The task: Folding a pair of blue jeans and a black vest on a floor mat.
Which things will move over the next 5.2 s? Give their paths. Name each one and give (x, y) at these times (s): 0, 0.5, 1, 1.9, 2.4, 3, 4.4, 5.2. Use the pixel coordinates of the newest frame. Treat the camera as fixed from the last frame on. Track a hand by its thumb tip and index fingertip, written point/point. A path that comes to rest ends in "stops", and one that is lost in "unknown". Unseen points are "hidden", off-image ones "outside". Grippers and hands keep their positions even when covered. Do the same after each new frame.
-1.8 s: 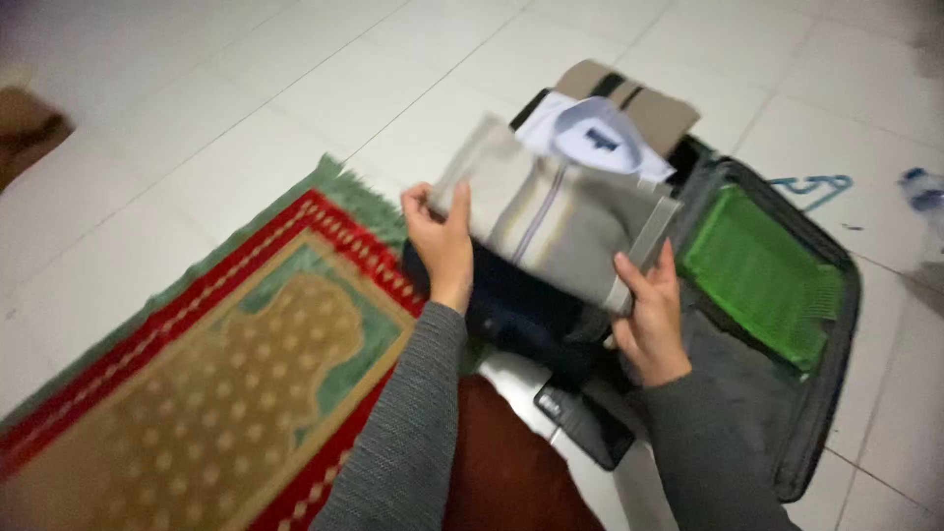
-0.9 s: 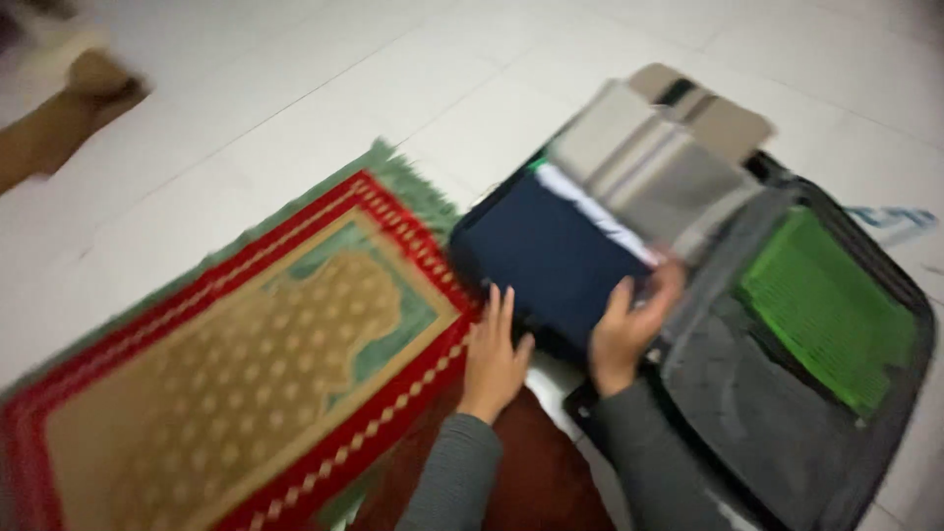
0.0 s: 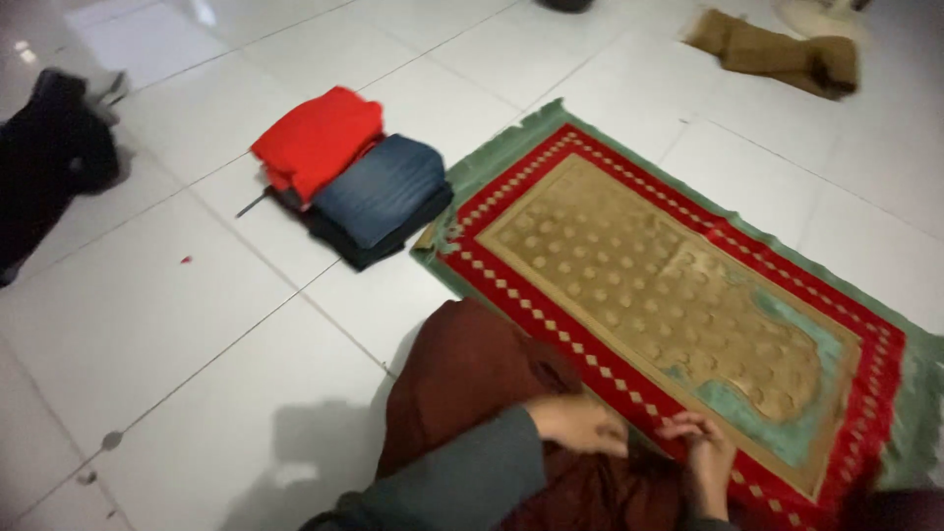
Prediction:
blue jeans: (379, 189) (379, 189) (379, 189) (379, 189) (397, 150) (703, 312) (669, 370) (617, 332)
left hand: (623, 450)/(624, 444) (433, 324)/(428, 340) (415, 343)/(406, 364) (396, 249)/(380, 230) (385, 186)/(376, 157) (636, 306)/(634, 306) (652, 452)/(677, 387) (565, 305)/(536, 293)
right hand: (696, 429)/(679, 418) (653, 419)/(652, 420) (635, 422)/(631, 419) (627, 426)/(625, 429) (621, 430)/(616, 434) (777, 402)/(734, 370) (692, 404)/(684, 397) (717, 419)/(703, 412)

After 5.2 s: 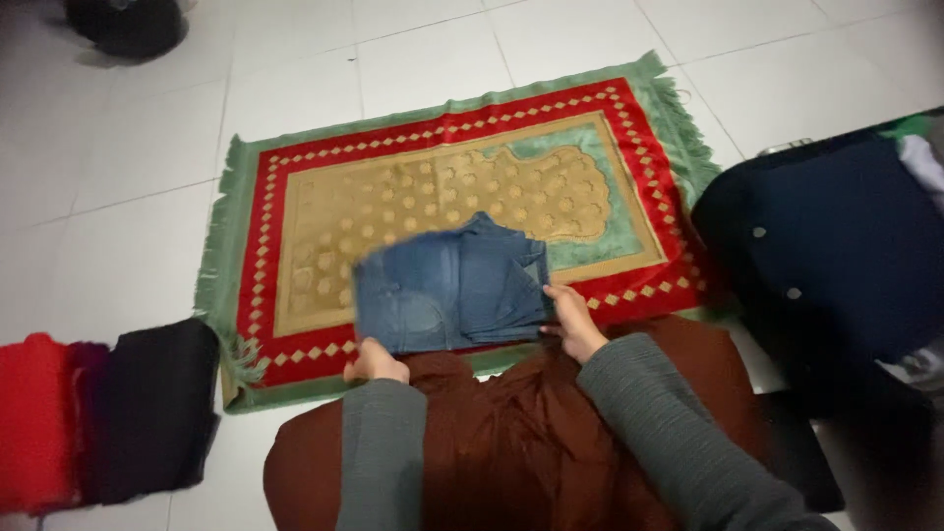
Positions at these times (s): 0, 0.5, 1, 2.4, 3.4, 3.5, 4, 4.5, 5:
blue jeans: (451, 288) (463, 294) (499, 282) (445, 277) (439, 271) (435, 276) (437, 246) (453, 248) (439, 294)
left hand: (385, 322)/(361, 333) (413, 325)/(367, 331) (372, 291)/(361, 277) (426, 333)/(438, 295) (331, 314)/(333, 311) (319, 288)/(321, 282) (306, 312)/(281, 310) (295, 331)/(280, 310) (192, 385)/(209, 359)
right hand: (553, 283)/(546, 285) (546, 295)/(545, 290) (694, 241)/(703, 234) (694, 226)/(713, 229) (577, 271)/(576, 266) (584, 274)/(576, 267) (543, 332)/(542, 287) (574, 315)/(552, 285) (701, 330)/(677, 309)

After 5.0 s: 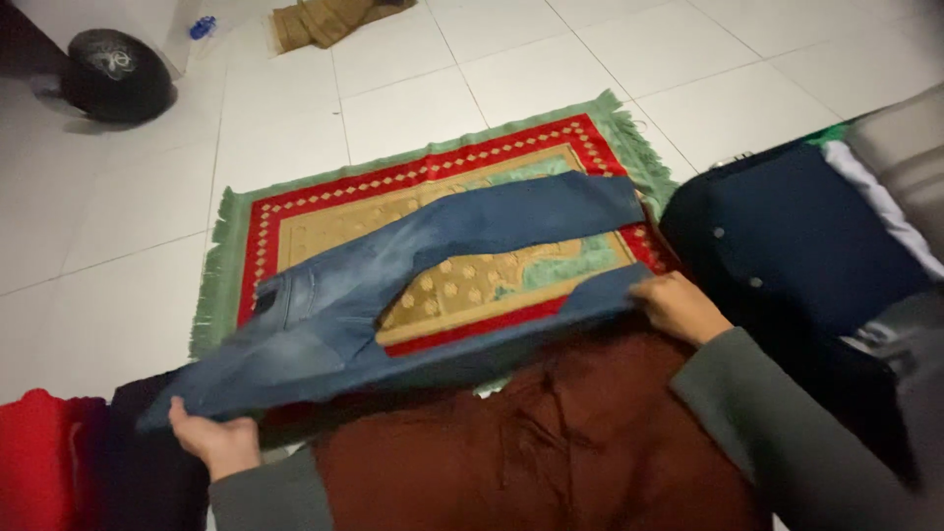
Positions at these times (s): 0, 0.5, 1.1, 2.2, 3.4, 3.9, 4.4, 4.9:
blue jeans: (413, 288) (392, 335) (421, 333) (413, 295) (433, 281) (437, 266) (431, 273) (419, 297)
left hand: (177, 398)/(192, 373) (95, 467)/(111, 447) (183, 408)/(207, 379) (276, 320)/(297, 313) (395, 340)/(395, 315) (478, 270)/(462, 265) (466, 288)/(466, 288) (441, 346)/(446, 336)
right hand: (652, 301)/(629, 284) (686, 269)/(674, 259) (672, 326)/(682, 304) (652, 277)/(664, 265) (605, 233)/(613, 223) (600, 210)/(603, 204) (578, 226)/(576, 225) (569, 235)/(576, 225)

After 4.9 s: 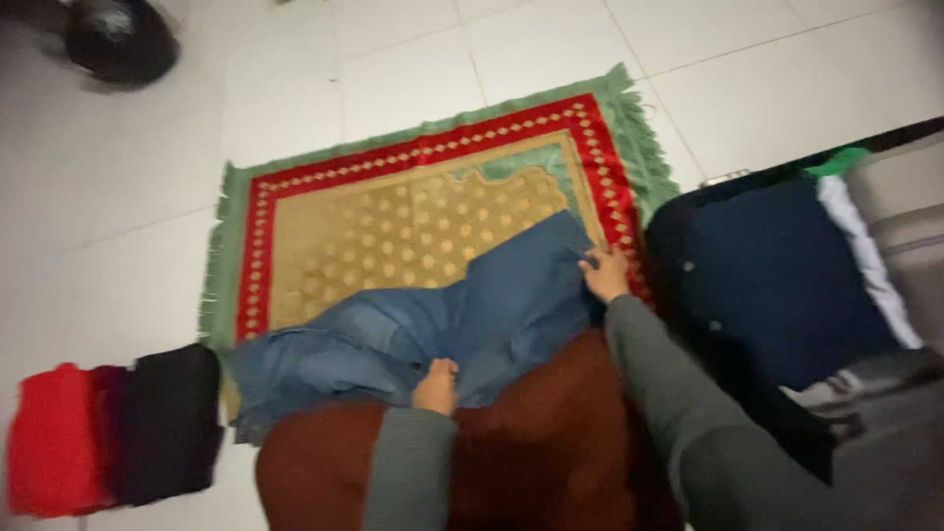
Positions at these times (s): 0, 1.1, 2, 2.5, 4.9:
blue jeans: (428, 327) (432, 353) (380, 394) (480, 419) (526, 309)
left hand: (448, 377)/(453, 367) (630, 317)/(627, 305) (554, 371)/(561, 353) (495, 412)/(484, 378) (273, 325)/(280, 308)
right hand: (583, 263)/(591, 252) (692, 402)/(697, 388) (603, 370)/(601, 358) (672, 371)/(688, 371) unknown

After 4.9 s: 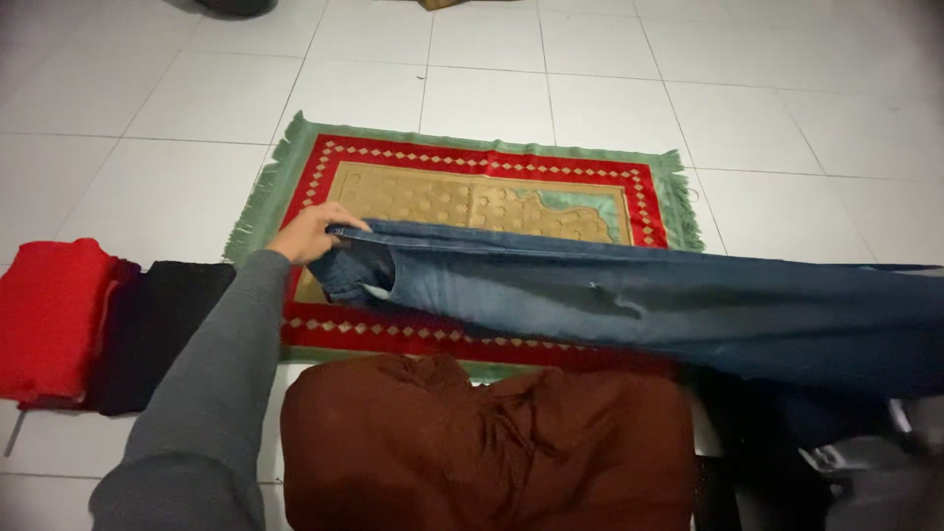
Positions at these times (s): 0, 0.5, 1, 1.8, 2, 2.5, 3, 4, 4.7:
blue jeans: (590, 302) (529, 311) (434, 221) (477, 273) (466, 270) (489, 283) (489, 283) (489, 283) (466, 280)
left hand: (348, 243)/(362, 230) (237, 267)/(246, 254) (134, 221)/(146, 205) (308, 337)/(274, 341) (310, 332)/(281, 329) (467, 396)/(426, 395) (483, 408)/(466, 406) (375, 322)/(363, 320) (287, 311)/(256, 315)

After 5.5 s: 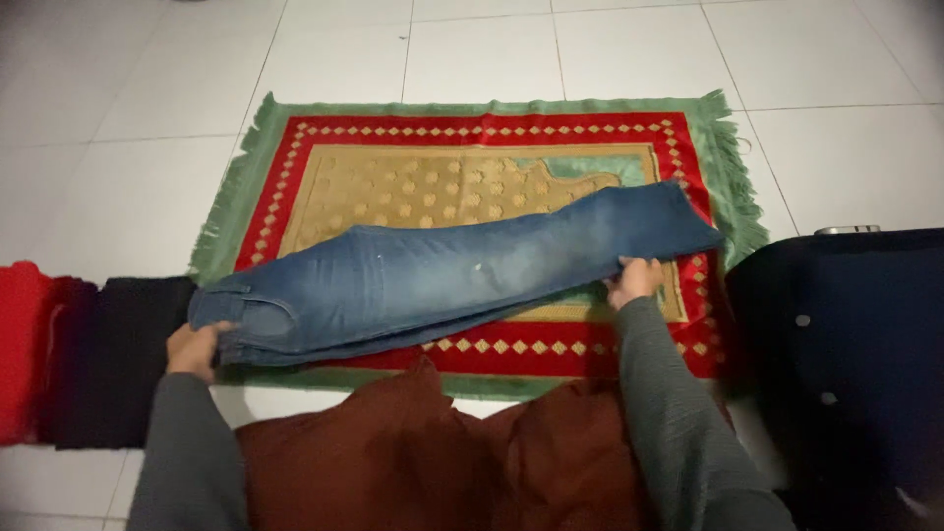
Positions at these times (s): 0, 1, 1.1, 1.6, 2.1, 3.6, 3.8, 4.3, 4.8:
blue jeans: (457, 276) (477, 304) (477, 304) (477, 304) (477, 304) (383, 301) (395, 297) (389, 306) (381, 323)
left hand: (230, 325)/(218, 324) (458, 391)/(436, 330) (459, 391)/(435, 325) (414, 295)/(392, 271) (385, 273)/(367, 248) (412, 261)/(454, 263) (415, 280)/(431, 278) (368, 270)/(353, 268) (264, 366)/(253, 364)
right hand: (625, 259)/(642, 247) (622, 252)/(656, 226) (533, 265)/(536, 227) (467, 307)/(457, 277) (481, 286)/(481, 257) (529, 284)/(514, 244) (458, 354)/(440, 308) (462, 370)/(461, 308) (474, 377)/(466, 336)

